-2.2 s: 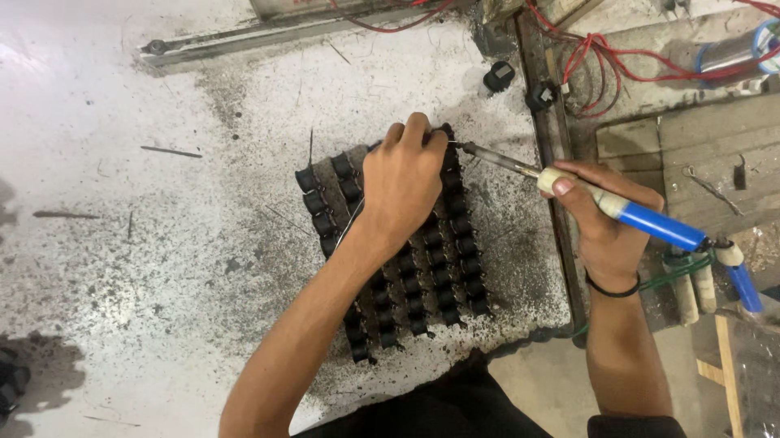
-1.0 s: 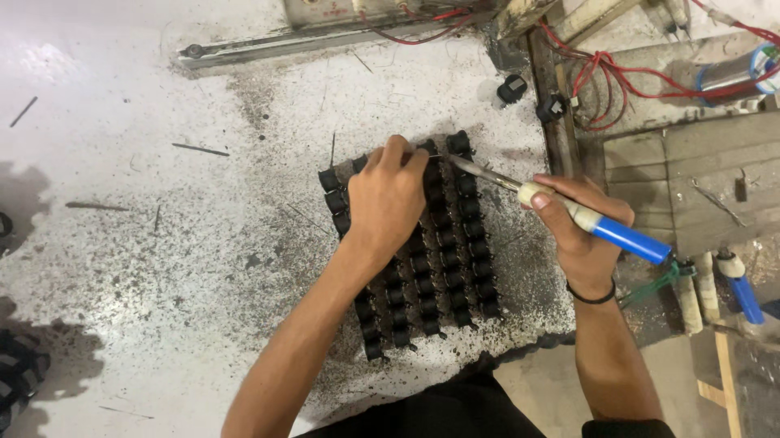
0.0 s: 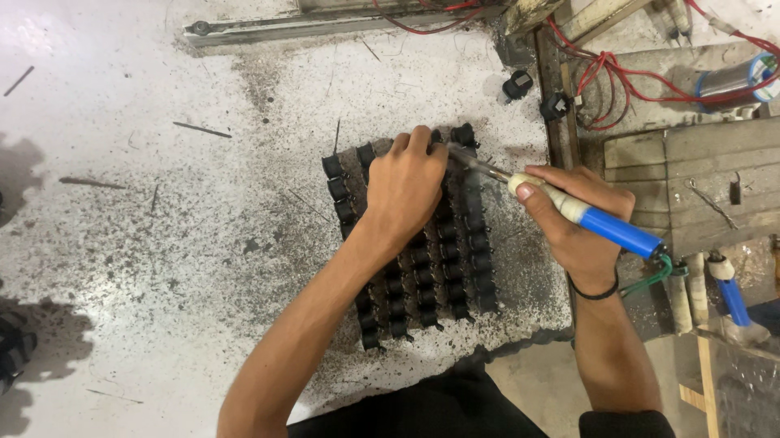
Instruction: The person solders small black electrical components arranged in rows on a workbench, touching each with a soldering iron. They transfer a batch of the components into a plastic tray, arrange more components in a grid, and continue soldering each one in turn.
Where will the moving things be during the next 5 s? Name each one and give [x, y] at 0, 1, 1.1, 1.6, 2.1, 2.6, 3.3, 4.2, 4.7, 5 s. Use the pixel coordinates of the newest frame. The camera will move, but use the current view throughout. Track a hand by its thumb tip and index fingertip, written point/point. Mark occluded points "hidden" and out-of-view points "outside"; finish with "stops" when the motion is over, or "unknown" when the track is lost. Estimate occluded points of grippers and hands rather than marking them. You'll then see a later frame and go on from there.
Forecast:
soldering iron with blue and cream handle: [556, 201] [565, 232] [567, 232] [561, 226] [574, 256] [572, 260] [589, 263] [550, 292] [577, 298] [579, 316]
thin silver solder wire: hidden [447, 175] [444, 173] [445, 186] [445, 199] [445, 198] hidden [357, 287] [431, 239] [355, 311]
left hand: [426, 164]/[431, 154] [423, 195]/[431, 180] [420, 193]/[427, 179] [433, 192]/[442, 175] [421, 210]/[430, 195] [425, 216]/[430, 204] [422, 207]/[428, 192] [433, 240]/[440, 222] [414, 248]/[422, 232] [429, 262]/[442, 243]
right hand: [521, 186]/[532, 167] [537, 217]/[545, 199] [540, 217]/[547, 197] [528, 212]/[538, 189] [546, 241]/[551, 225] [539, 245]/[548, 227] [559, 247]/[563, 228] [517, 275]/[529, 253] [553, 282]/[560, 262] [551, 302]/[560, 279]

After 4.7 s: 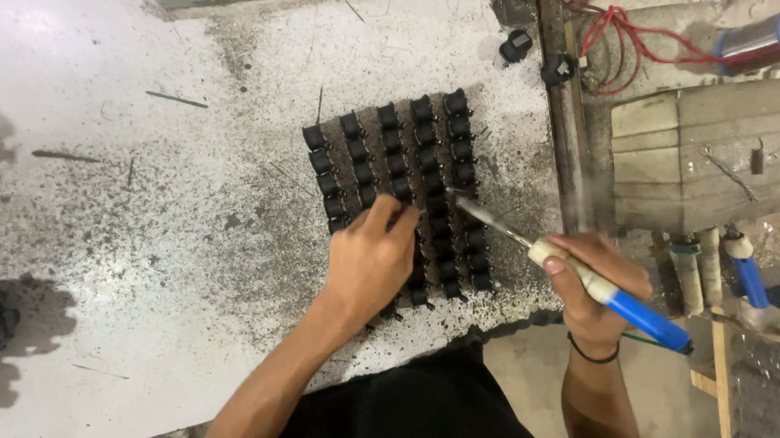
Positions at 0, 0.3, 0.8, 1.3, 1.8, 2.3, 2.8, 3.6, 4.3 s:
soldering iron with blue and cream handle: [576, 273] [579, 291] [552, 300] [579, 324] [547, 334] [582, 348] [572, 348] [583, 351] [563, 381]
thin silver solder wire: [422, 212] [343, 287] [355, 279] [444, 240] [354, 301] [440, 265] [349, 318] [348, 326] [347, 333]
left hand: [404, 222]/[411, 204] [421, 237]/[434, 217] [432, 242]/[445, 216] [420, 258]/[432, 235] [435, 264]/[449, 236] [424, 280]/[435, 257] [433, 281]/[446, 261] [420, 291]/[431, 265] [440, 305]/[453, 281]
right hand: [551, 255]/[559, 235] [549, 277]/[559, 253] [522, 282]/[537, 257] [551, 306]/[559, 286] [518, 317]/[532, 290] [553, 332]/[562, 309] [536, 332]/[550, 304] [556, 338]/[566, 312] [526, 356]/[542, 332]

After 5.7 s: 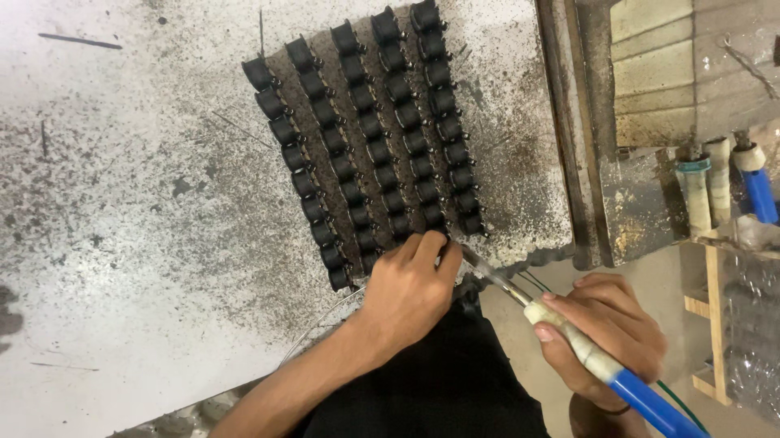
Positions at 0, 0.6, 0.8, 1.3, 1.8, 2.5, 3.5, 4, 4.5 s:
soldering iron with blue and cream handle: [575, 343] [562, 346] [556, 344] [553, 342] [537, 352] [561, 321] [573, 296] [557, 290] [548, 296]
thin silver solder wire: [338, 304] [274, 350] [289, 327] [291, 329] [300, 323] [296, 325] [295, 319] stops
left hand: [442, 270]/[450, 248] [374, 278]/[389, 253] [389, 283]/[402, 258] [397, 284]/[408, 258] [405, 275]/[415, 247] [397, 272]/[403, 234] [374, 266]/[379, 228] [386, 246]/[394, 214] [392, 251]/[398, 216]
right hand: [538, 323]/[552, 291] [535, 332]/[543, 303] [527, 332]/[538, 301] [517, 327]/[531, 296] [505, 330]/[519, 303] [537, 311]/[544, 281] [541, 288]/[546, 259] [529, 283]/[536, 254] [514, 284]/[529, 252]

